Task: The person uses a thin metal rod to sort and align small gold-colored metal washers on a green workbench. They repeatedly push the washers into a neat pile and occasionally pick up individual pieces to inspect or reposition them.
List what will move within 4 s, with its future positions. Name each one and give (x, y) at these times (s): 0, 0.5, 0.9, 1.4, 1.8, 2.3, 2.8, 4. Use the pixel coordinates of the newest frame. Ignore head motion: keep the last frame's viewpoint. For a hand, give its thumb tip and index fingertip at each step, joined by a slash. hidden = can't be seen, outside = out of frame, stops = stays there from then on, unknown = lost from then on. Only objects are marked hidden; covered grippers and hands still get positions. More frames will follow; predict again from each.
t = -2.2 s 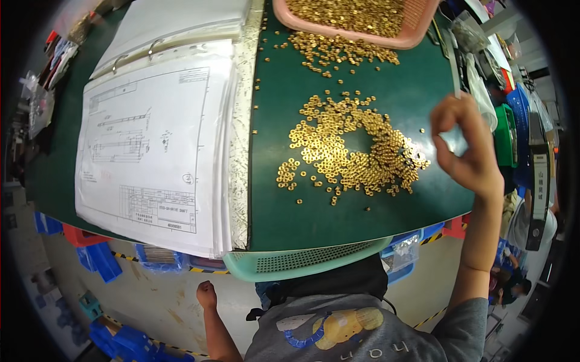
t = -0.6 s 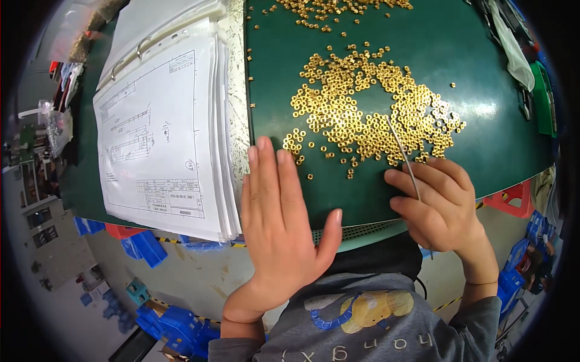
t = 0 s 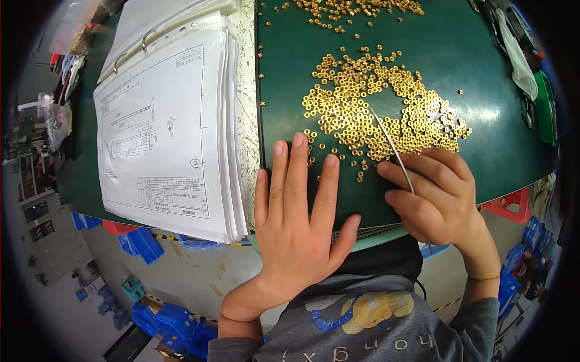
thin metal rod: (407, 178) (399, 181) (382, 124) (379, 127) (397, 109) (390, 112) (388, 118) (413, 101)
pile of gold washers: (381, 110) (377, 111) (361, 105) (359, 101) (357, 108) (354, 108) (355, 109) (366, 111)
left hand: (349, 216)/(330, 156) (341, 214)/(302, 152) (353, 177)/(315, 105) (346, 176)/(323, 115) (335, 158)/(313, 91) (340, 160)/(323, 99) (341, 153)/(322, 89) (357, 166)/(347, 112)
right hand: (399, 203)/(398, 194) (391, 202)/(391, 196) (376, 171)/(365, 139) (377, 158)/(365, 139) (393, 141)/(380, 126) (390, 139)/(375, 120) (390, 142)/(375, 126) (409, 123)/(397, 110)

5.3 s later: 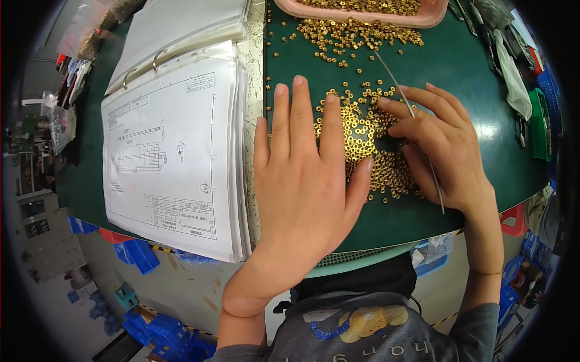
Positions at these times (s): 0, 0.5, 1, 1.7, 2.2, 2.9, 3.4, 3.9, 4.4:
thin metal rod: (417, 124) (413, 128) (418, 135) (449, 127) (446, 126) (442, 131) (443, 132) (448, 130) (465, 108)
pile of gold washers: (367, 138) (372, 140) (371, 141) (381, 144) (371, 145) (370, 147) (370, 146) (370, 141) (370, 141)
left hand: (360, 163)/(330, 101) (367, 175)/(357, 122) (365, 178)/(357, 128) (357, 114)/(358, 109) (357, 97)/(352, 100) (346, 115)/(349, 114) (348, 111)/(352, 108) (396, 150)/(395, 145) (122, 217)/(119, 215)
right hand: (414, 147)/(402, 130) (409, 152)/(400, 139) (411, 156)/(405, 145) (435, 145)/(430, 134) (432, 139)/(434, 130) (429, 144)/(433, 135) (427, 142)/(435, 131) (420, 149)/(434, 145) (445, 117)/(451, 113)

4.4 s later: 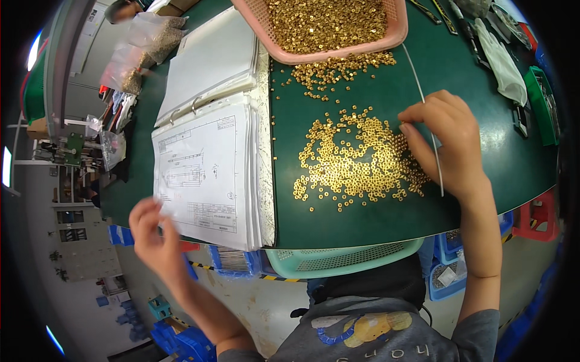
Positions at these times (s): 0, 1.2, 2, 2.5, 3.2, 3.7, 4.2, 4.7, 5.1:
thin metal rod: (428, 112) (393, 129) (396, 123) (523, 207) (511, 143) (479, 137) (539, 208) (373, 128) (370, 135)
pile of gold washers: (356, 160) (358, 165) (361, 166) (367, 167) (367, 167) (367, 167) (367, 167) (358, 167) (354, 168)
left hand: (167, 219)/(165, 216) (174, 235)/(168, 222) (177, 232)/(168, 220) (177, 232)/(170, 221) (177, 234)/(168, 223) (176, 227)/(170, 217) (180, 229)/(171, 219) (181, 232)/(175, 223) (181, 233)/(176, 223)
right hand: (411, 125)/(412, 120) (392, 152)/(370, 136) (399, 135)/(376, 129) (515, 217)/(510, 205) (486, 124)/(491, 119) (473, 145)/(466, 130) (534, 211)/(530, 198) (371, 148)/(349, 135) (369, 154)/(346, 145)

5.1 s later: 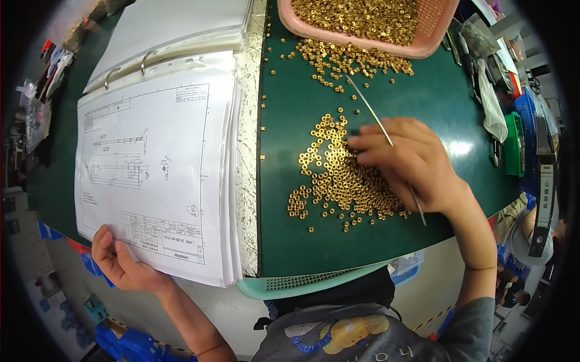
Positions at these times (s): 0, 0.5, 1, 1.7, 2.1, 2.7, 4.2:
thin metal rod: (392, 146) (399, 127) (458, 136) (493, 255) (457, 233) (454, 205) (485, 241)
pile of gold washers: (346, 174) (354, 172) (364, 171) (364, 171) (364, 171) (375, 170) (397, 173)
left hand: (117, 246)/(109, 233) (116, 247)/(106, 233) (117, 243)/(110, 230) (295, 257)/(298, 212) (360, 202)/(373, 183) (361, 190)/(375, 178) (415, 203)/(427, 202)
right hand: (382, 164)/(367, 152) (390, 139)/(375, 134) (447, 131)/(440, 125) (485, 241)/(487, 241) (452, 237)/(441, 221) (446, 203)/(432, 202) (482, 256)/(465, 239)

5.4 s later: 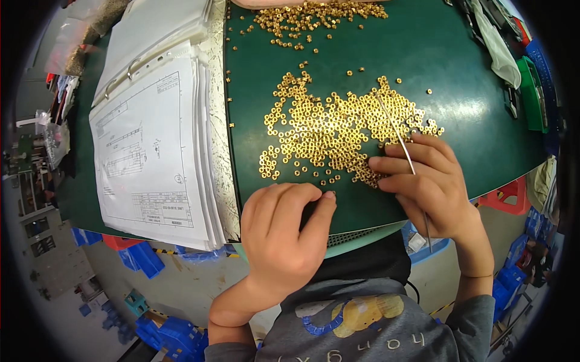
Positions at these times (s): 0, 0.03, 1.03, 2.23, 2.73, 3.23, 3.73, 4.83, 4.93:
thin metal rod: (411, 165) (416, 168) (433, 211) (390, 215) (390, 214) (403, 206) stops
small cluster of gold washers: hidden hidden hidden (360, 189) (360, 188) (379, 184) (385, 178) (385, 184) (384, 187)
left hand: (322, 208)/(328, 196) (323, 210)/(331, 195) (314, 187)/(319, 169) (321, 193)/(328, 174) (316, 190)/(329, 173) (323, 188)/(329, 171) (326, 190)/(329, 173) stops
right hand: (398, 188)/(390, 176) (399, 191)/(391, 180) (434, 239)/(430, 218) (390, 243)/(378, 235) (390, 243)/(378, 234) (397, 241)/(386, 234) (396, 244)/(388, 233) stops

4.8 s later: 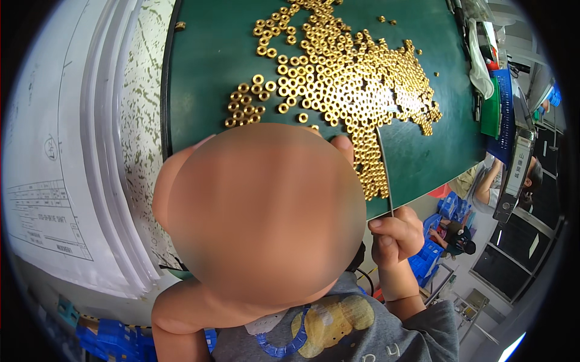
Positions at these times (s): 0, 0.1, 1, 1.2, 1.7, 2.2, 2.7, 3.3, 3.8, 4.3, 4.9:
thin metal rod: (388, 186) (388, 187) (360, 202) (348, 211) (328, 251) (428, 180) (446, 161) (408, 196) (411, 181) (429, 187) (476, 181)
pile of gold washers: (344, 77) (344, 77) (344, 77) (344, 77) (344, 77) (344, 77) (344, 77) (359, 74) (354, 74) (343, 71) (324, 73)
small cluster of gold washers: (370, 163) (368, 166) (338, 193) (319, 201) (293, 205) (272, 207) hidden hidden hidden hidden hidden
left hand: (317, 172)/(333, 142) (317, 172)/(333, 142) (303, 190)/(336, 150) (283, 201)/(319, 168) (264, 259)/(294, 248) (258, 249)/(272, 232) (295, 280)/(307, 254) (347, 163)/(378, 107) (361, 158)/(385, 100) (366, 173)/(381, 124) (411, 224)/(415, 210)
right hand: (376, 232)/(368, 222) (376, 234)/(369, 224) (359, 243)/(350, 237) (349, 248)/(339, 243) (343, 269)/(333, 271) (421, 227)/(418, 215) (445, 188)/(447, 172) (417, 229)/(425, 226) (408, 213)/(424, 206) (425, 215)/(437, 212) (470, 227)/(476, 209)

